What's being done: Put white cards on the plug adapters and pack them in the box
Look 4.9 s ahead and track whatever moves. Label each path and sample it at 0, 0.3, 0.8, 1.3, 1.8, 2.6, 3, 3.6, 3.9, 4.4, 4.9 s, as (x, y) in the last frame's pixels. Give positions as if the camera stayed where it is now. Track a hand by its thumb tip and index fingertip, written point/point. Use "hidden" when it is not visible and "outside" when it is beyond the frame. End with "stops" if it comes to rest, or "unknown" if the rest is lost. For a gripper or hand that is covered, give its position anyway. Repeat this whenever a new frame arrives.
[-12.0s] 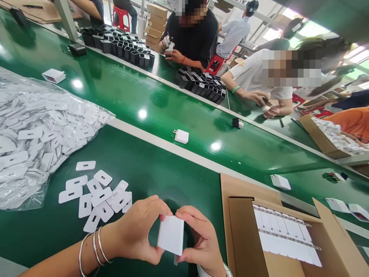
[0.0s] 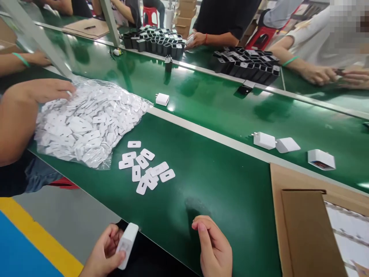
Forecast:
white plug adapter: hidden (131, 266) (156, 267) (162, 269) (167, 244) (159, 252) (160, 271) (156, 271) (157, 255) (196, 274) (181, 270)
white slotted card: hidden hidden (164, 247) (165, 254) (177, 234) (194, 252) (180, 276) (176, 271) (169, 239) (180, 242) (190, 245)
right hand: (199, 221)/(194, 230) (182, 230)/(178, 233) (166, 274)/(165, 250) outside/(169, 259) (174, 258)/(176, 234) (187, 265)/(189, 238) outside/(173, 270) outside/(174, 266) outside/(173, 234) outside/(203, 250) outside/(196, 243)

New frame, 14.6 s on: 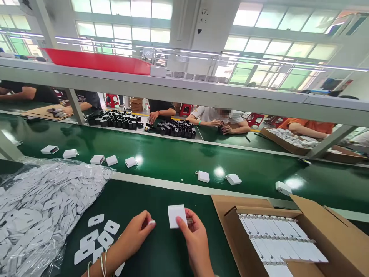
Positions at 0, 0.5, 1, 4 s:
white plug adapter: (177, 215) (174, 236) (177, 238) hidden
white plug adapter: (203, 176) (203, 176) (203, 176) (212, 177)
white slotted card: (151, 223) (167, 230) hidden hidden
left hand: (152, 223)/(150, 225) (159, 215)/(174, 220) (165, 228)/(176, 218) (129, 231)/(131, 235)
right hand: (177, 215)/(179, 210) (174, 240)/(177, 229) (174, 242)/(175, 234) (209, 179)/(210, 176)

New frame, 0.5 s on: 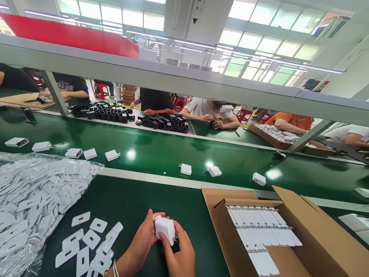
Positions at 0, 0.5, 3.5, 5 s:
white plug adapter: (186, 169) (186, 169) (203, 170) (121, 231)
white slotted card: hidden hidden (119, 226) (130, 232)
left hand: (150, 209)/(165, 214) (155, 223)/(167, 212) (118, 228)/(120, 231) (130, 205)/(144, 217)
right hand: (164, 234)/(168, 222) (164, 235)/(166, 228) (200, 172)/(201, 169) (142, 250)/(136, 223)

